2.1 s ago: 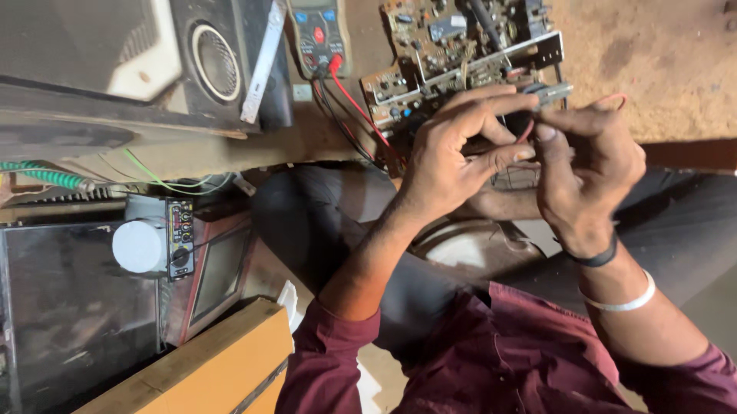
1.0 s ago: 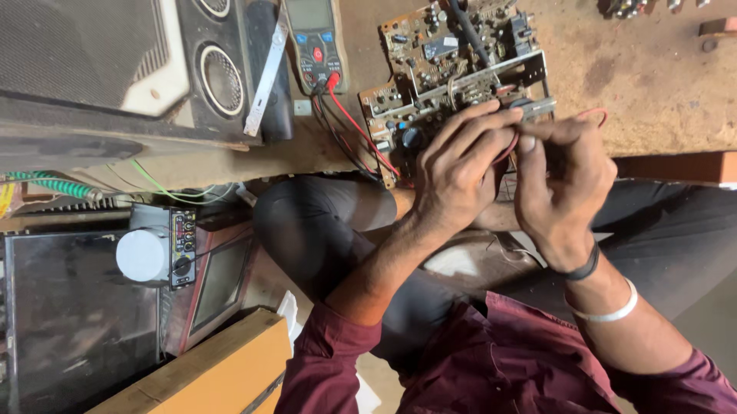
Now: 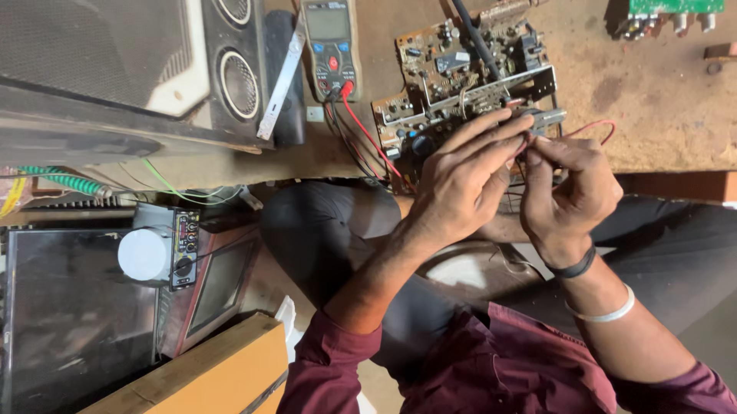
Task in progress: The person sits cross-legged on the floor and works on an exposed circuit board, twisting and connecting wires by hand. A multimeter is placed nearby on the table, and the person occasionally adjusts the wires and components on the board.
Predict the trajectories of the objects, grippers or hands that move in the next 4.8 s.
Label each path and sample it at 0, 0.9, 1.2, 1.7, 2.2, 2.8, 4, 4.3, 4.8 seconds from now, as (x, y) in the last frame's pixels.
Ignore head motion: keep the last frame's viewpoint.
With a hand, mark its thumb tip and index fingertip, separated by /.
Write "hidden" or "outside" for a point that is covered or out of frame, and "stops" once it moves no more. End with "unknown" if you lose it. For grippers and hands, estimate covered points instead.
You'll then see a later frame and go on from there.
left hand: (498, 163)/(523, 134) (496, 170)/(525, 134) (495, 172)/(531, 136) (493, 182)/(535, 140) (487, 180)/(536, 140) (497, 172)/(531, 138) (493, 173)/(527, 141) (492, 173)/(531, 137) (498, 175)/(527, 140)
right hand: (538, 149)/(544, 146) (535, 153)/(538, 149) (531, 165)/(530, 159) (515, 173)/(513, 171) (507, 178)/(506, 176) (531, 163)/(527, 162) (515, 178)/(509, 163) (517, 176)/(506, 163) (522, 176)/(513, 162)

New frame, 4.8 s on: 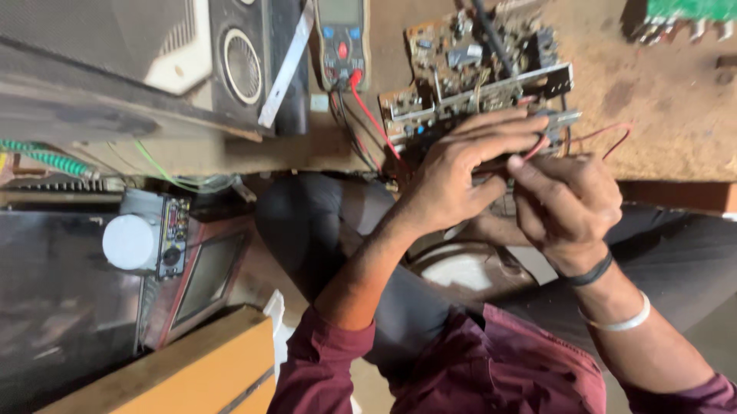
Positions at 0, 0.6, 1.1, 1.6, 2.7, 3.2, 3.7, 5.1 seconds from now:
large brown circuit board: (474, 90) (474, 90) (474, 90) (474, 90) (513, 152) (465, 128) (412, 102) (428, 110)
left hand: (506, 170)/(540, 134) (520, 164)/(518, 151) (530, 167)/(535, 139) (542, 127)/(549, 109) unknown
right hand: (530, 172)/(524, 156) (556, 133)/(558, 129) (555, 130)/(558, 122) (565, 132)/(566, 121) (581, 131)/(575, 127) (673, 142)/(678, 120) (601, 95)/(576, 81) (587, 135)/(568, 116)

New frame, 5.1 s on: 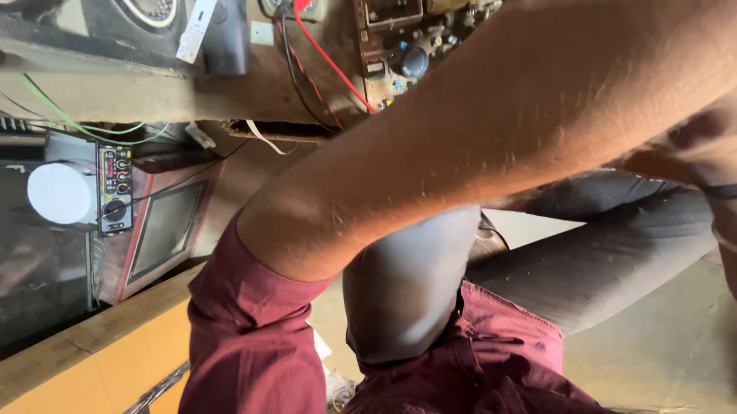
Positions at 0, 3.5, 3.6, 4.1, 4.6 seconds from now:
large brown circuit board: (415, 40) (489, 33) stops
right hand: (624, 82)/(603, 54) (617, 27)/(583, 0) (623, 17)/outside (666, 5)/outside (680, 25)/outside

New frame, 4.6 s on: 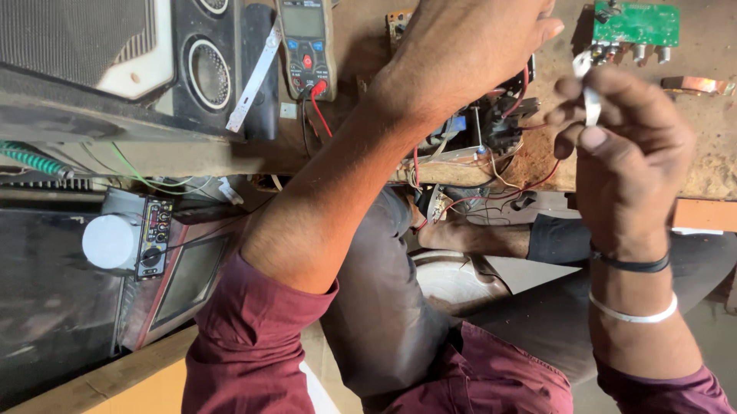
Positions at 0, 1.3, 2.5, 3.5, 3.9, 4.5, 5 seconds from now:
thick red wire with grey suction cap: (524, 83) hidden (528, 83) (520, 203) (665, 124) (611, 111) (625, 99)
small metal scraper blade: (588, 92) hidden hidden hidden hidden hidden (647, 134)
right hand: (589, 131)/(601, 89) (530, 103)/(521, 102) (544, 108)/(530, 95) (517, 131)/(527, 124) (515, 126)/(529, 131) (712, 164)/(702, 163) (654, 144)/(678, 116)

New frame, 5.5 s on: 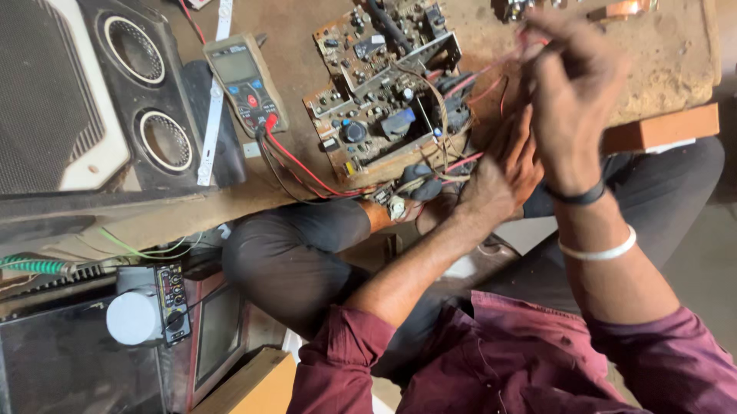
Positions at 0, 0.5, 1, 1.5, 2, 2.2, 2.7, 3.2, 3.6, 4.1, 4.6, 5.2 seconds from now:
thick red wire with grey suction cap: (518, 52) (468, 77) (469, 62) (492, 57) (497, 55) (531, 33) (492, 53) (493, 49) (485, 59) (494, 52) (526, 32) (533, 28)
small metal scraper blade: (524, 40) hidden hidden hidden (519, 21) (499, 36) (519, 26) (522, 15) (505, 32) (520, 23) (501, 40) (477, 52)
left hand: (538, 166)/(536, 133) (535, 172)/(545, 141) (525, 174)/(535, 142) (530, 164)/(540, 132) (532, 166)/(542, 136) (533, 169)/(543, 138) (530, 167)/(541, 136) (528, 168)/(541, 139) (532, 168)/(543, 138) (528, 162)/(538, 136) (530, 167)/(533, 136) (533, 171)/(541, 144)
right hand: (542, 49)/(532, 20) (539, 47)/(525, 20) (532, 57)/(518, 26) (516, 51)/(498, 27) (527, 43)/(511, 19) (524, 43)/(507, 19) (521, 39)/(513, 16) (526, 34)/(514, 8) (528, 36)/(511, 14) (528, 35)/(517, 16) (514, 50)/(497, 33) (502, 53)/(488, 31)

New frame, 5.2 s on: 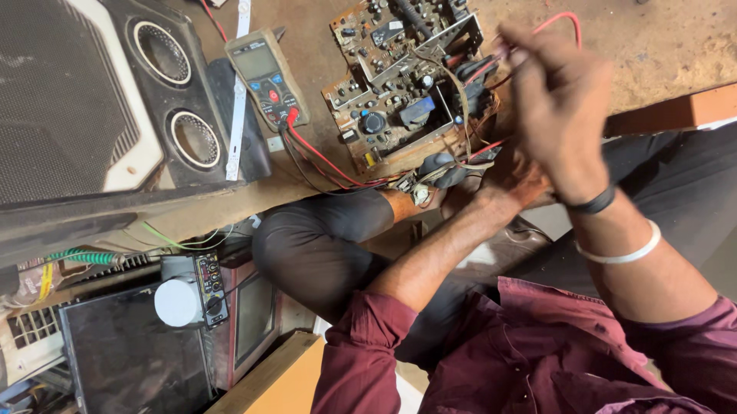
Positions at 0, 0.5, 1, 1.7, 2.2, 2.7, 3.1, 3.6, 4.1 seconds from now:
thick red wire with grey suction cap: (561, 16) (565, 25) (490, 78) (505, 59) (570, 23) (571, 18) (563, 4) (557, 2) (564, 12)
small metal scraper blade: (502, 51) (506, 56) (498, 54) (528, 26) (502, 41) (514, 38) (519, 32) (506, 44) (493, 56)
left hand: (558, 167)/(567, 138) (577, 152)/(567, 105) (548, 180)/(547, 161) (471, 92)/(477, 73) (471, 87)/(477, 72) (468, 85)/(475, 69) stops
right hand: (530, 51)/(515, 28) (524, 59)/(513, 41) (515, 59)/(500, 41) (535, 41)/(529, 12) (515, 53)/(505, 26) (525, 43)/(516, 23) (526, 50)/(515, 26) (522, 48)/(512, 20) (520, 53)/(511, 26)

